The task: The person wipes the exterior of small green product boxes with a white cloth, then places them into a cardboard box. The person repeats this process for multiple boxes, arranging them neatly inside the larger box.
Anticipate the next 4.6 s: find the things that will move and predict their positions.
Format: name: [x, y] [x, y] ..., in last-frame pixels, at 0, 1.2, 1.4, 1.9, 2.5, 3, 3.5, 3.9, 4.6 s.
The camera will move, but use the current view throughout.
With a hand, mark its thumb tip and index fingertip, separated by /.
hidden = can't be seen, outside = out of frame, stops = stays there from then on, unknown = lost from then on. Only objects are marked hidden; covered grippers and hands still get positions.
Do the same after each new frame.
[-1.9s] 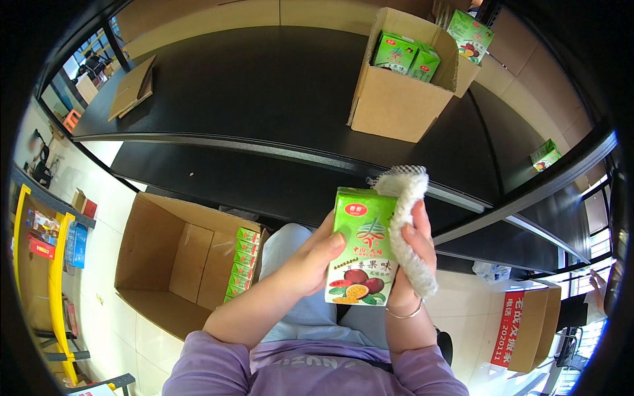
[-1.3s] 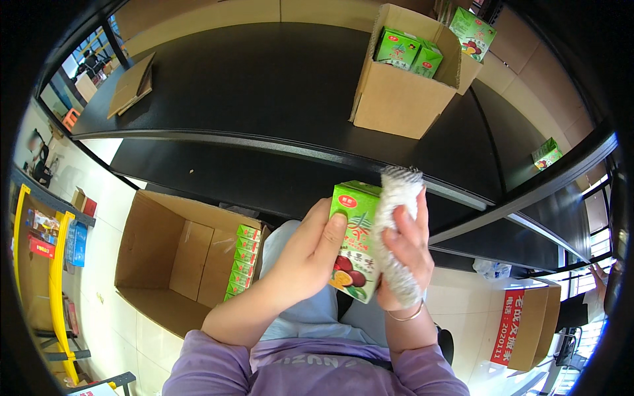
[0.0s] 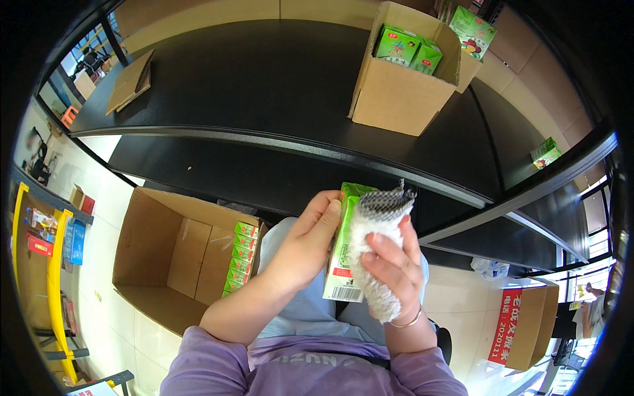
green juice carton: [349, 243] [347, 214] [336, 223] [342, 222] [342, 246] [330, 255] [321, 220] [333, 231] [337, 241]
white cloth with checkered edge: [376, 247] [337, 268] [332, 291] [339, 287] [383, 249] [371, 255] [330, 302] [345, 299] [379, 306]
left hand: [332, 198]/[352, 195] [300, 181]/[364, 201] [287, 174]/[355, 191] [281, 175]/[361, 188] [309, 189]/[364, 200] [336, 219]/[357, 207] [271, 175]/[329, 181] [299, 183]/[346, 199] [298, 185]/[349, 203]
right hand: [354, 283]/[357, 258] [335, 309]/[317, 295] [336, 324]/[316, 315] [340, 328]/[322, 312] [358, 280]/[366, 264] [344, 291]/[352, 270] [335, 332]/[316, 326] [333, 311]/[317, 312] [367, 320]/[355, 328]

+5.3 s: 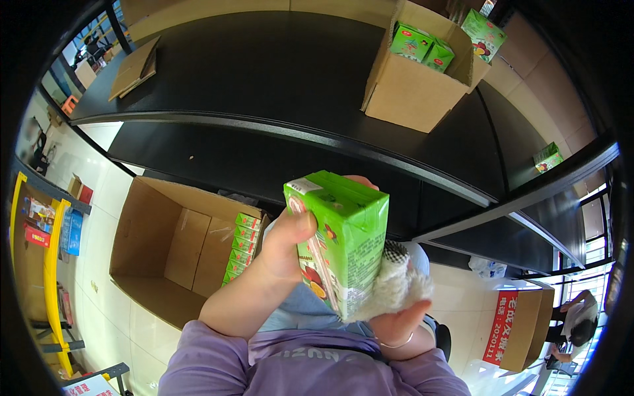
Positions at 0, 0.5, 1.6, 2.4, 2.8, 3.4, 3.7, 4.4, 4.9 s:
green juice carton: [339, 243] [361, 247] [380, 232] [376, 234] [375, 233] [370, 226] [373, 221] [362, 272] [367, 279]
white cloth with checkered edge: [394, 285] [407, 278] [419, 252] [414, 248] [413, 248] [407, 252] [407, 256] [412, 279] [415, 288]
left hand: [295, 208]/[366, 188] [342, 223]/[373, 191] [370, 250]/[356, 171] [369, 247]/[357, 179] [367, 246]/[360, 182] [366, 249]/[354, 173] [367, 255]/[357, 173] [328, 314]/[358, 177] [336, 311]/[377, 201]
right hand: [410, 308]/[376, 254] [367, 297]/[376, 230] [388, 257]/[396, 215] [383, 256]/[389, 207] [381, 255]/[387, 207] [371, 263]/[387, 204] [371, 265]/[390, 204] [369, 292]/[378, 234] [370, 297]/[387, 240]

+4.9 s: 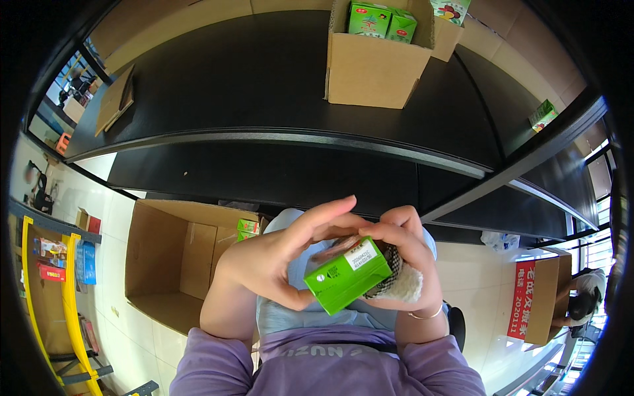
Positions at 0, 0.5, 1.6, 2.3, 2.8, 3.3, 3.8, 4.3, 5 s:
green juice carton: [347, 273] [368, 233] [374, 249] [387, 185] [387, 104] [388, 105] [392, 107] outside [367, 40]
white cloth with checkered edge: [398, 279] [399, 272] [419, 283] [436, 227] [428, 120] [446, 93] stops
left hand: [320, 309]/[346, 191] [326, 255]/[348, 204] [351, 272]/[356, 218] [366, 207]/[367, 143] [377, 108]/[363, 62] [377, 107]/[363, 66] [380, 105]/[372, 56] outside [349, 28]/[348, 8]
right hand: [357, 291]/[363, 230] [363, 252]/[407, 216] [366, 266]/[412, 228] [397, 202]/[436, 158] [397, 110]/[420, 75] [442, 93]/[466, 71] [419, 99]/[421, 66] outside [388, 33]/[394, 19]

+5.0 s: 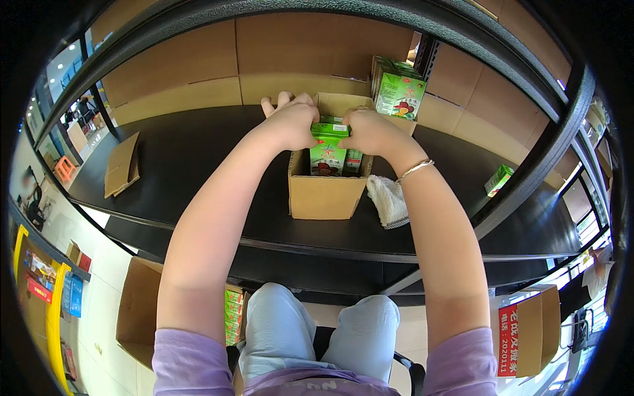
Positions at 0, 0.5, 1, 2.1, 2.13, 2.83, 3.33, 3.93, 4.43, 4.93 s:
green juice carton: hidden hidden hidden hidden hidden hidden hidden [228, 367] [231, 367] [215, 353]
left hand: [310, 147]/[312, 125] [310, 140]/[316, 127] [310, 140]/[315, 129] [310, 308]/[319, 302] [309, 310]/[317, 305] [275, 315]/[277, 319] [223, 350]/[218, 342] [225, 368]/[216, 361] [228, 367]/[224, 366] [210, 350]/[205, 346]
right hand: [343, 147]/[350, 129] [342, 148]/[348, 130] [343, 146]/[347, 132] [353, 287]/[324, 301] [350, 290]/[324, 304] [325, 321]/[302, 327] [262, 325]/[255, 317] [232, 363]/[227, 352] [237, 376]/[238, 360] [224, 357]/[224, 346]

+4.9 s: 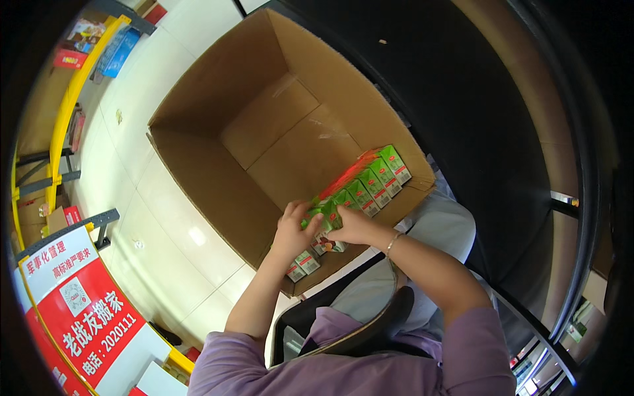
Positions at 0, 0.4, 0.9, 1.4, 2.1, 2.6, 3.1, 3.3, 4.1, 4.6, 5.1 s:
white cloth with checkered edge: [586, 311] [586, 311] [586, 311] [586, 311] [586, 311] [587, 311] [578, 336] [579, 340] [593, 318] [568, 362] [566, 368]
green juice carton: [323, 227] [399, 221] [521, 296] [572, 339] [594, 295] [594, 304] [594, 304] [594, 304] [597, 297] [572, 329] [554, 332]
left hand: [319, 219]/[310, 204] [381, 237]/[385, 196] [489, 305]/[521, 265] [555, 337]/[584, 312] [582, 285]/[600, 273] [569, 318]/[583, 318] [565, 336]/[583, 333] [567, 341]/[577, 343] [585, 291]/[598, 280] [555, 338]/[588, 314] [533, 346]/[566, 321]
right hand: [330, 237]/[333, 214] [403, 247]/[401, 205] [499, 318]/[521, 275] [552, 345]/[581, 320] [581, 299]/[597, 292] [576, 301]/[590, 304] [579, 336]/[582, 325] [582, 334]/[587, 323] [580, 309]/[595, 317] [553, 351]/[564, 365] [546, 371]/[569, 365]

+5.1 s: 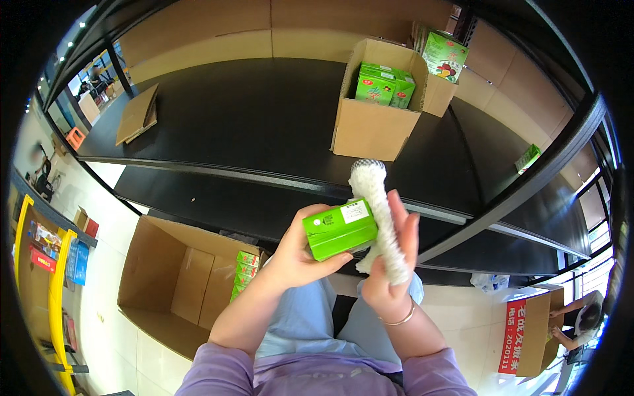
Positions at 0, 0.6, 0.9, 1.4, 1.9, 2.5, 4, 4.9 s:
white cloth with checkered edge: [379, 218] [333, 231] [340, 232] [355, 223] [336, 206] [327, 256] [320, 267] [351, 230]
green juice carton: [340, 230] [317, 245] [306, 253] [322, 243] [317, 256] [314, 214] [308, 225] [333, 260]
left hand: [349, 263]/[330, 210] [332, 260]/[331, 218] [331, 265]/[329, 218] [336, 265]/[327, 214] [298, 206]/[332, 201] [275, 193]/[325, 196] [269, 198]/[320, 201] [302, 215]/[337, 218]
right hand: [379, 255]/[408, 206] [321, 275]/[307, 255] [331, 272]/[323, 264] [351, 253]/[350, 235] [342, 251]/[312, 218] [339, 303]/[319, 289] [327, 312]/[317, 294] [351, 262]/[343, 232]

